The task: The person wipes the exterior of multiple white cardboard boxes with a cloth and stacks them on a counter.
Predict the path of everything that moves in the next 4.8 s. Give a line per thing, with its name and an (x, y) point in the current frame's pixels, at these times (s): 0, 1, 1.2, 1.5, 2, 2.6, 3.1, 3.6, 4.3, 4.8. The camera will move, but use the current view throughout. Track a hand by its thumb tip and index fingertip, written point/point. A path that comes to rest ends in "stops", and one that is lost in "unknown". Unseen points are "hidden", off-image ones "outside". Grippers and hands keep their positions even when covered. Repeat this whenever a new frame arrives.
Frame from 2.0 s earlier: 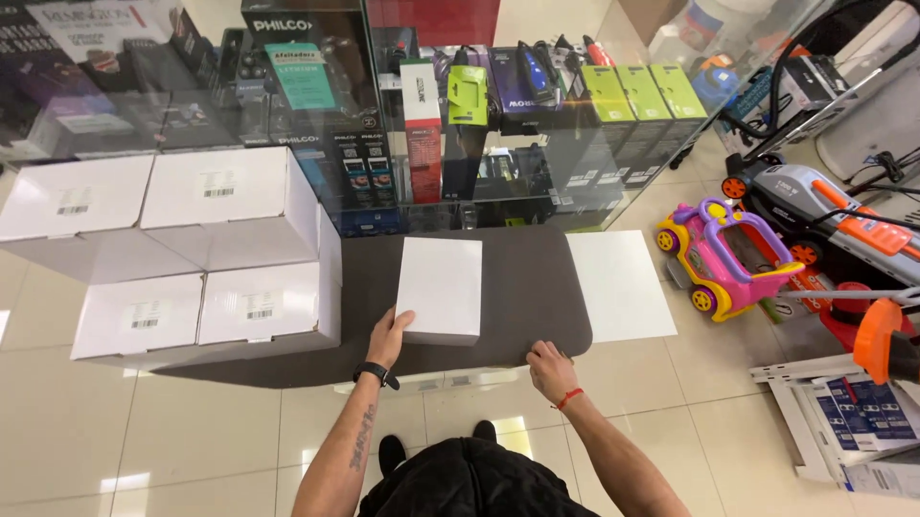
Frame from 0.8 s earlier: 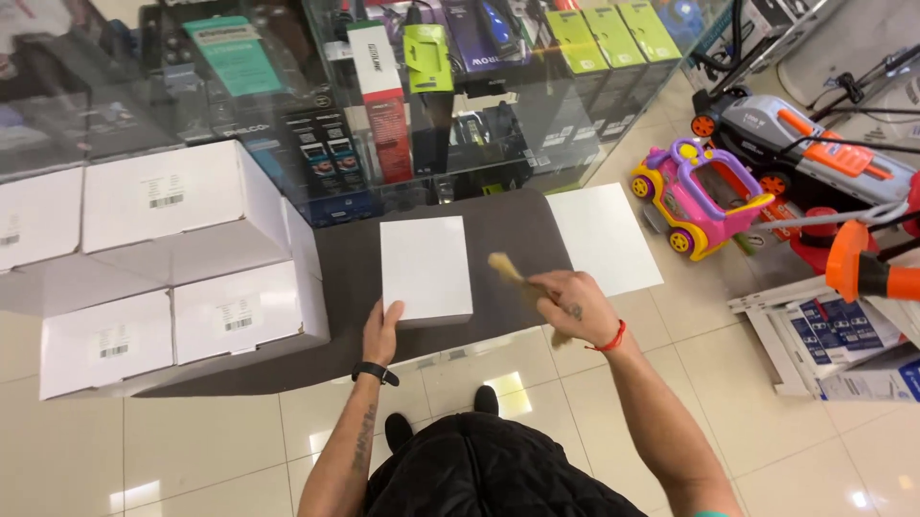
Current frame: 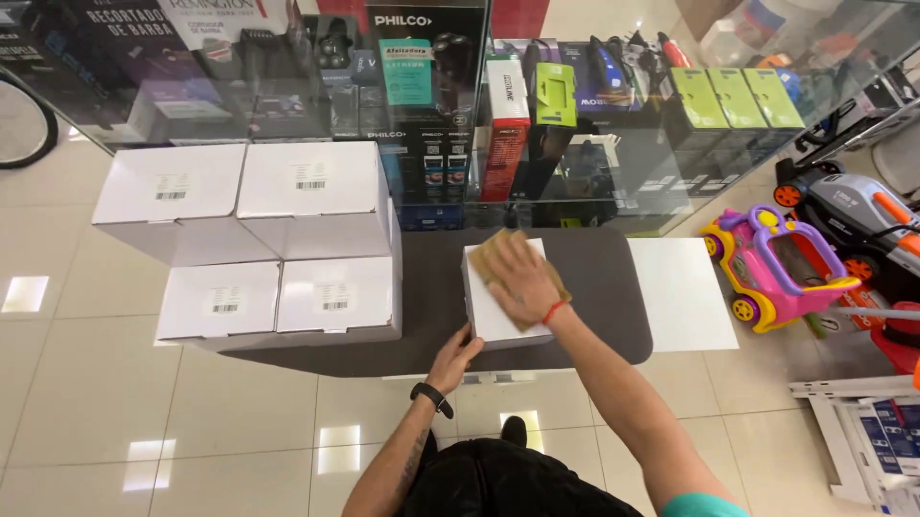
white cardboard box: (506, 293) (506, 289) (506, 293) (509, 292) (524, 295) (543, 296) (545, 295) (538, 298) (517, 300) (505, 296)
tan cleaning cloth: (510, 276) (512, 304) (508, 275) (527, 262) (571, 280) (597, 295) (528, 304) (570, 277) (564, 345) (540, 350)
left hand: (485, 337)/(471, 324) (481, 335)/(470, 326) (480, 332)/(468, 331) (477, 333)/(473, 355) (517, 322)/(470, 303) (519, 348)/(492, 275) (520, 347)/(471, 277) (524, 349)/(480, 277) (476, 289)/(467, 292) (498, 304)/(477, 274)
right hand: (488, 286)/(483, 253) (484, 317)/(482, 282) (480, 281)/(479, 249) (496, 245)/(510, 242) (583, 257)/(576, 267) (617, 281)/(602, 287) (496, 305)/(504, 270) (537, 272)/(547, 242) (572, 306)/(565, 325) (549, 314)/(539, 298)

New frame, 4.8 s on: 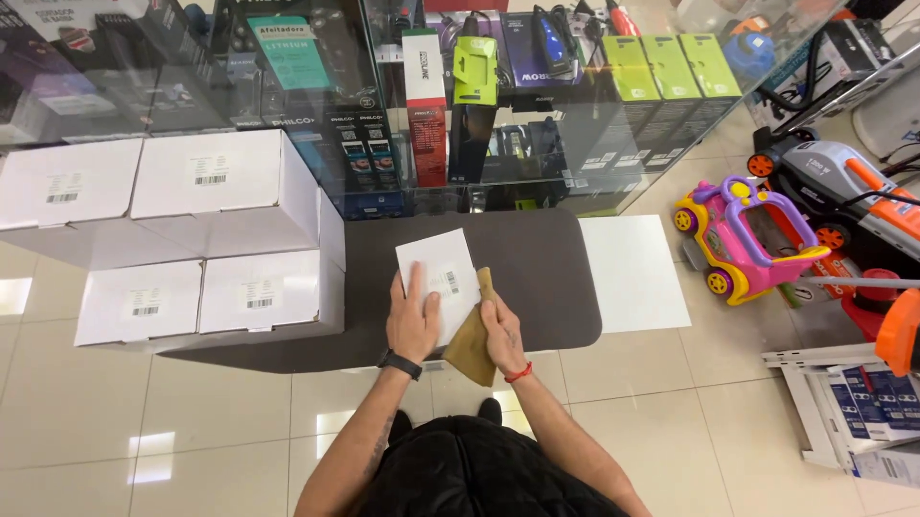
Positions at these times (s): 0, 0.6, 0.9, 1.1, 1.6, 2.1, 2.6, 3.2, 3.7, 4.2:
white cardboard box: (440, 284) (414, 298) (424, 299) (442, 296) (440, 296) (439, 295) (453, 296) (410, 315) (221, 275) (138, 137)
tan cleaning cloth: (473, 339) (477, 333) (484, 320) (434, 331) (449, 277) (478, 309) (559, 310) stops
left hand: (431, 293)/(411, 264) (414, 311)/(367, 281) (395, 309)/(378, 278) (402, 315)/(396, 284) (408, 308)/(399, 279) (408, 307)/(398, 279) (440, 300)/(407, 279) (413, 377)/(397, 274) (194, 356)/(217, 220) (108, 179)/(149, 69)
right hand: (484, 301)/(478, 285) (485, 305)/(471, 303) (491, 289)/(484, 272) (409, 336)/(404, 299) (415, 256)/(422, 227) (468, 277)/(479, 268) (538, 287)/(556, 275) (470, 328)/(462, 281) (312, 328)/(332, 245) (205, 218)/(245, 151)

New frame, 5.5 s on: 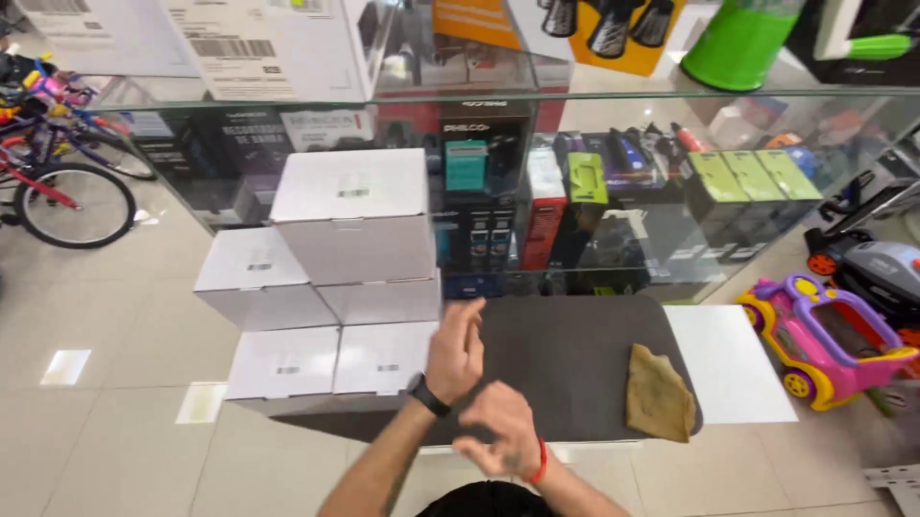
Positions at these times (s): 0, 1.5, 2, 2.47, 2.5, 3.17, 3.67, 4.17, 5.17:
left hand: (473, 329)/(487, 304) (591, 459)/(568, 393) (578, 492)/(564, 448) (557, 435)/(567, 455) (552, 434)/(560, 463) (516, 454)/(518, 475) (551, 510)/(522, 503) (438, 495)/(428, 483) (416, 411)/(372, 373)
right hand: (452, 445)/(459, 423) (580, 415)/(551, 370) (541, 450)/(527, 412) (512, 460)/(502, 444) (512, 462)/(501, 447) (495, 498)/(471, 472) (498, 483)/(475, 443) (461, 453)/(432, 438) (415, 388)/(446, 361)

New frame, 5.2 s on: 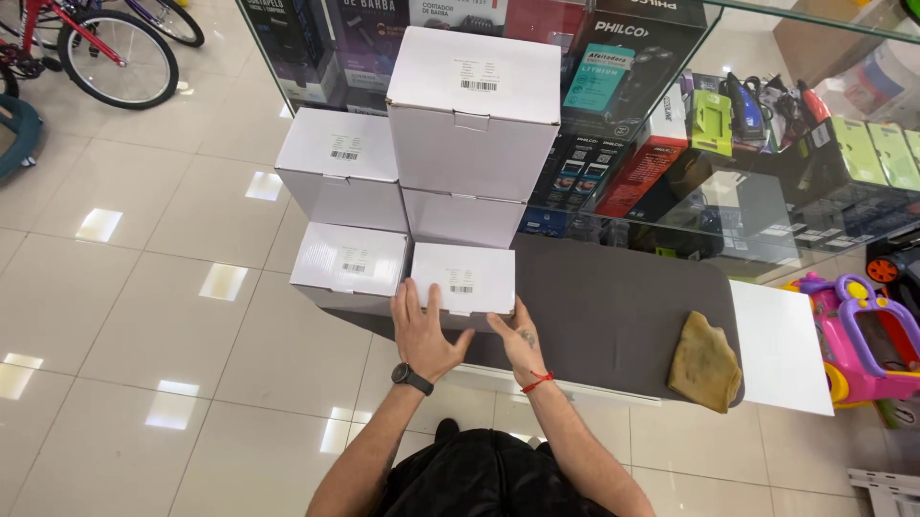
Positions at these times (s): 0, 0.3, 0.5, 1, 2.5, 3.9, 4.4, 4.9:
white cardboard box: (463, 284) (507, 294) (541, 304) (616, 319) (641, 326) (638, 325) (639, 329) (634, 332)
tan cleaning cloth: (704, 363) (704, 363) (704, 363) (704, 363) (652, 319) (643, 339) (637, 302) (667, 324)
left hand: (472, 332)/(435, 287) (499, 353)/(476, 300) (519, 359)/(505, 309) (611, 381)/(597, 336) (634, 318)/(603, 314) (607, 359)/(594, 325) (607, 357)/(592, 324) (603, 361)/(577, 333)
right hand: (481, 310)/(510, 290) (529, 316)/(559, 302) (569, 321)/(597, 311) (660, 337)/(685, 334) (656, 352)/(661, 309) (619, 347)/(622, 312) (613, 304)/(624, 271) (639, 325)/(658, 293)

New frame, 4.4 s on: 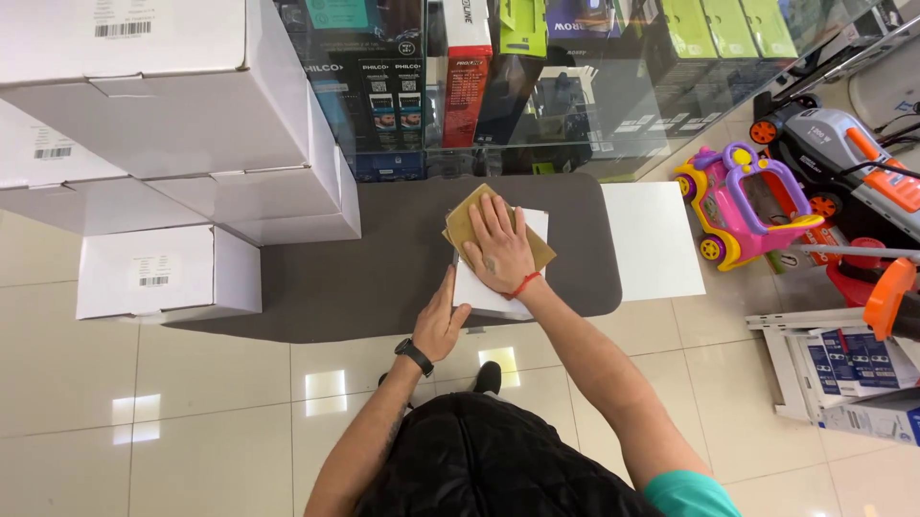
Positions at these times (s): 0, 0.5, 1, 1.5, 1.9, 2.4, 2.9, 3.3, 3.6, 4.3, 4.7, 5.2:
white cardboard box: (500, 263) (504, 263) (511, 256) (520, 254) (513, 245) (496, 266) (502, 261) (496, 265) (499, 260) (496, 262) (481, 265) (455, 270)
tan cleaning cloth: (493, 236) (525, 252) (524, 272) (545, 259) (562, 294) (544, 247) (487, 251) (544, 237) (506, 264) (529, 225) (545, 295) (500, 308)
left hand: (467, 302)/(452, 269) (470, 304)/(448, 278) (479, 294)/(447, 275) (496, 291)/(458, 270) (495, 303)/(466, 232) (472, 324)/(438, 230) (466, 317)/(434, 238) (472, 316)/(436, 235) (471, 316)/(435, 238) (462, 307)/(436, 235) (441, 272)/(424, 262) (480, 301)/(424, 264)
right hand: (467, 244)/(474, 205) (496, 260)/(511, 221) (498, 283)/(507, 247) (547, 268)/(545, 250) (580, 277)/(575, 269) (519, 245)/(524, 225) (456, 266)/(463, 227) (514, 239)/(532, 207) (460, 278)/(474, 238) (520, 227)/(527, 219) (550, 269)/(538, 282) (508, 306)/(495, 297)

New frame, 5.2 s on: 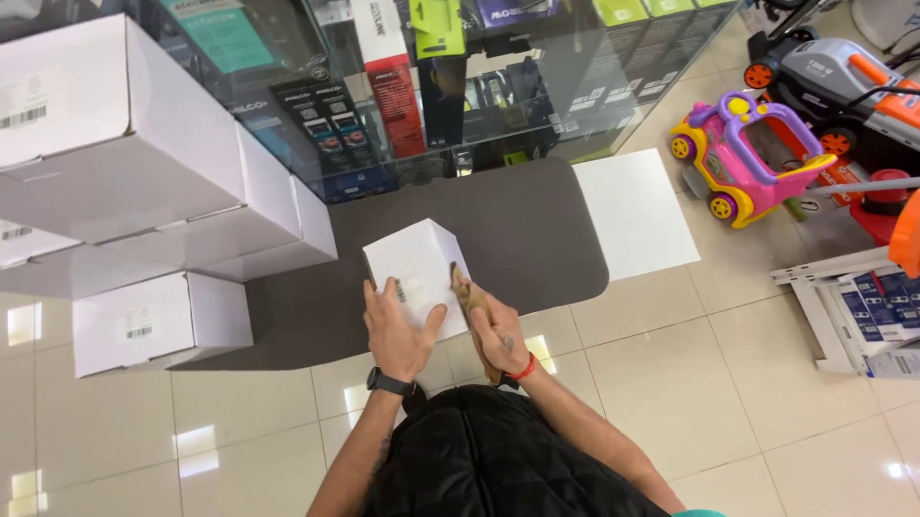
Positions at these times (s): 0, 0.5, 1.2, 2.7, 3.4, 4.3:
white cardboard box: (418, 279) (395, 292) (414, 281) (427, 278) (352, 284) (517, 227)
tan cleaning cloth: (470, 309) (416, 319) (418, 290) (461, 256) (398, 329) (398, 329)
left hand: (446, 306)/(390, 277) (382, 315)/(347, 288) (392, 313)/(372, 278) (401, 294)/(388, 292) (360, 345)/(278, 292) (492, 273)/(488, 212)
right hand: (476, 306)/(464, 299) (434, 339)/(424, 316) (414, 317)/(410, 275) (471, 253)/(476, 237) (387, 307)/(396, 277) (531, 256)/(540, 251)

